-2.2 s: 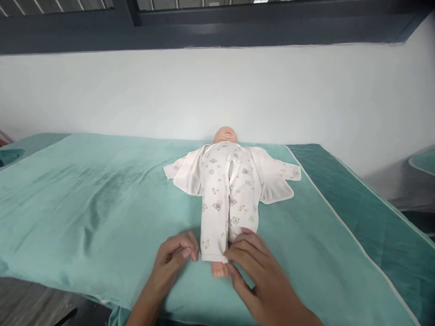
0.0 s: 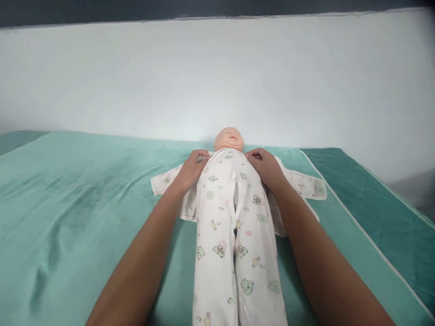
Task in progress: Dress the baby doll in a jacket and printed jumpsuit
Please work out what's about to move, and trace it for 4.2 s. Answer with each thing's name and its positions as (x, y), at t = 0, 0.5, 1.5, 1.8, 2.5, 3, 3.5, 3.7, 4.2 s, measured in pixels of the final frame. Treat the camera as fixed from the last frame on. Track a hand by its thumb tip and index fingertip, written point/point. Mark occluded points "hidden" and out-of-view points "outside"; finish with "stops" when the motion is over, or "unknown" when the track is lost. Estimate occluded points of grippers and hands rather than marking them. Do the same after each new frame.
white baby jacket: (171, 179) (171, 179) (191, 183) (191, 185) (213, 168) (206, 173) (208, 175) (208, 178) (221, 175)
white printed jumpsuit: (233, 210) (233, 212) (231, 251) stops
left hand: (211, 158)/(210, 158) (209, 163)/(208, 164) (184, 173)/(179, 171) (191, 168)/(189, 173) (219, 199)/(232, 184) (221, 220)/(236, 207) (221, 218)/(221, 208) (223, 210)/(229, 212) (247, 213)/(255, 220)
right hand: (246, 156)/(247, 158) (244, 159)/(248, 163) (287, 180)/(294, 184) (285, 173)/(291, 180) (253, 172)/(252, 175) (207, 164)/(213, 158) (214, 156)/(218, 153) (212, 163)/(215, 159) (240, 150)/(235, 143)

